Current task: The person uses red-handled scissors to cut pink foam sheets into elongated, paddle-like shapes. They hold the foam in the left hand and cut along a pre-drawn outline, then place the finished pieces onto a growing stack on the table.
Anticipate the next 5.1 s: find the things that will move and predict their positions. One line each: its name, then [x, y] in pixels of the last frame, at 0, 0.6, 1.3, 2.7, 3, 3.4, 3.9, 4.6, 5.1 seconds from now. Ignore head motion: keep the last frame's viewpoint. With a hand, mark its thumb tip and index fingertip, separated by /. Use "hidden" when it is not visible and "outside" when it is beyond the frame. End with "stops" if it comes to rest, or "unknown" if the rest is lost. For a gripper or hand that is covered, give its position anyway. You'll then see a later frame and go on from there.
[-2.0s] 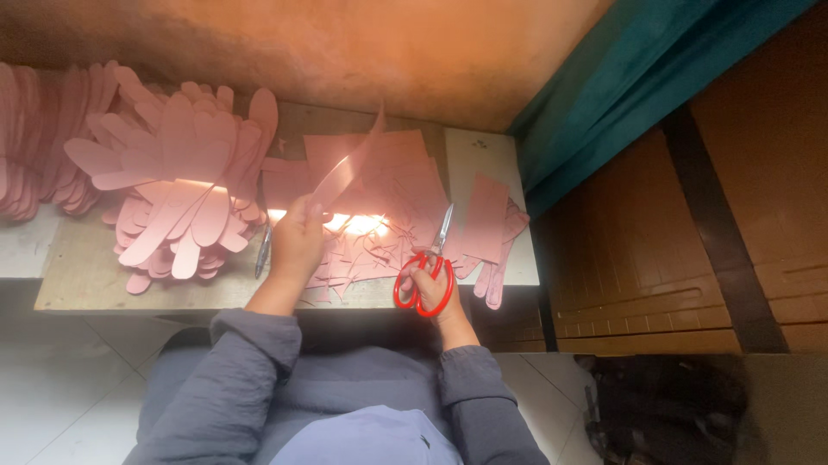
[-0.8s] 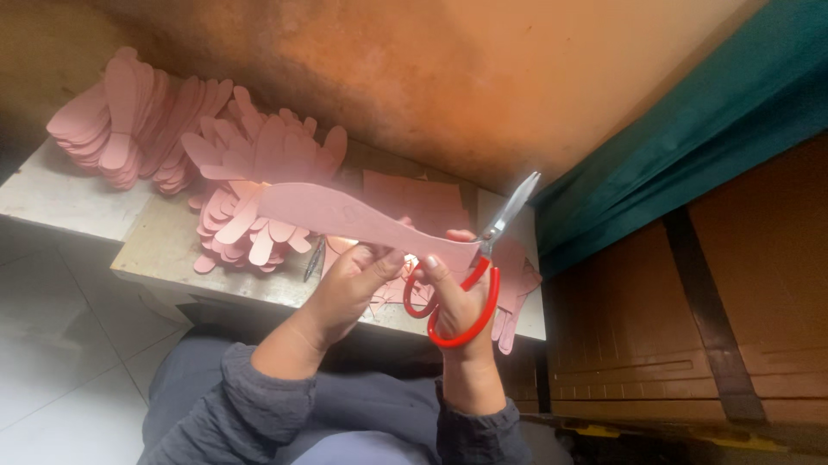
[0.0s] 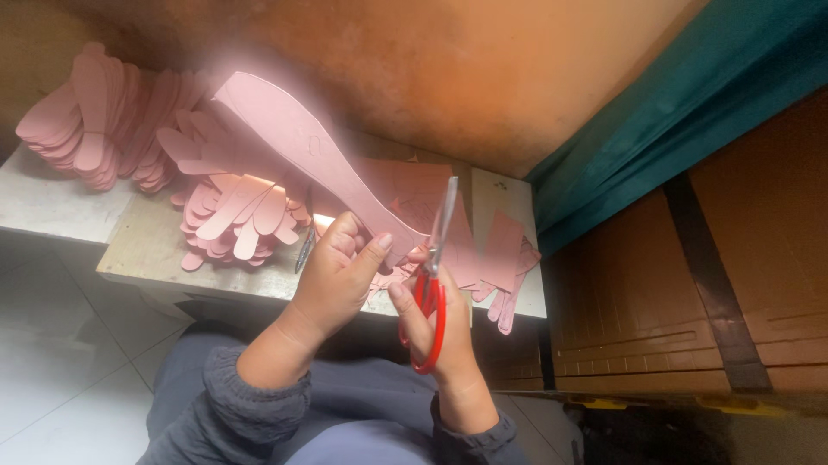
red-handled scissors: [431, 274] [415, 287] [418, 290] [422, 303] [421, 307] [425, 316] [426, 317] [426, 324] [420, 322]
pink foam strip with drawn outline: [323, 165] [306, 165] [304, 191] [319, 180] [321, 178] [346, 176] [351, 175] [369, 182] [371, 186]
left hand: [387, 238]/[394, 220] [388, 233]/[389, 223] [394, 240]/[391, 237] [394, 252]/[396, 232] [391, 256]/[392, 235] [395, 269]/[407, 252] [397, 269]/[409, 247] [396, 283]/[411, 259] [394, 285]/[411, 260]
right hand: [396, 292]/[408, 266] [390, 312]/[390, 260] [396, 309]/[397, 267] [402, 313]/[396, 288] [402, 317]/[396, 297] [403, 327]/[397, 293] [409, 328]/[400, 300] [406, 335]/[397, 302] [400, 334]/[393, 309]

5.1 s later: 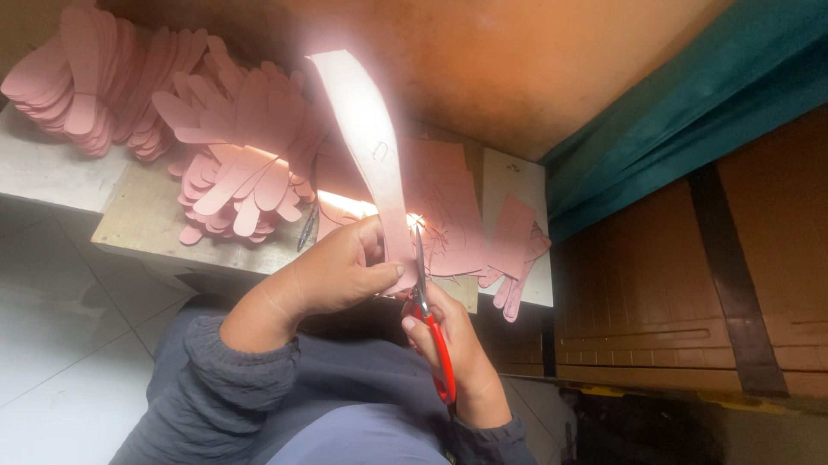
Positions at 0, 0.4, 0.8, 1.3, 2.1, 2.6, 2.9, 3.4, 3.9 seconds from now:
red-handled scissors: [426, 310] [427, 311] [429, 311] [427, 300] [433, 293] [415, 300] [434, 295] [420, 306] [422, 302]
pink foam strip with drawn outline: [380, 165] [385, 173] [392, 181] [395, 182] [400, 217] [379, 249] [383, 280] [394, 290] [394, 294]
left hand: [401, 272]/[420, 246] [400, 276]/[423, 249] [402, 282]/[427, 252] [402, 278]/[422, 254] [400, 234]/[412, 224] [375, 209]/[389, 210] [389, 214]/[398, 221] [401, 234]/[402, 228] [397, 236]/[400, 224]
right hand: [405, 322]/[398, 295] [411, 322]/[403, 306] [411, 319]/[401, 283] [416, 307]/[404, 294] [400, 308]/[407, 281] [384, 322]/[387, 294] [404, 314]/[405, 280] [395, 315]/[389, 280] [404, 303]/[387, 289]

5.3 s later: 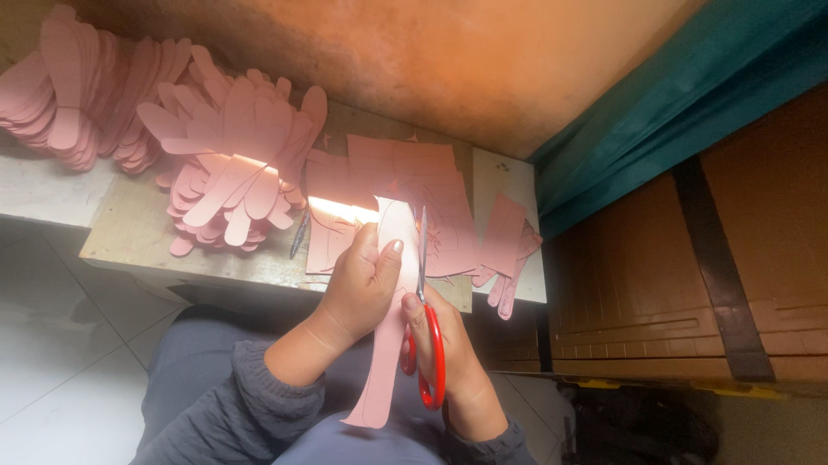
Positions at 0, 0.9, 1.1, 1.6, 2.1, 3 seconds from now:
red-handled scissors: [423, 304] [430, 301] [436, 299] [436, 296] [444, 294] [447, 300]
pink foam strip with drawn outline: [393, 310] [395, 322] [395, 331] [396, 328] [392, 336] [379, 337]
left hand: [398, 244]/[395, 241] [407, 253]/[396, 258] [410, 260]/[413, 254] [412, 259]/[417, 257] [419, 268]/[426, 257] [414, 275]/[428, 271]
right hand: [409, 297]/[393, 301] [415, 293]/[403, 309] [420, 292]/[405, 295] [421, 289]/[414, 311] [433, 283]/[420, 306] [432, 300]/[422, 307]

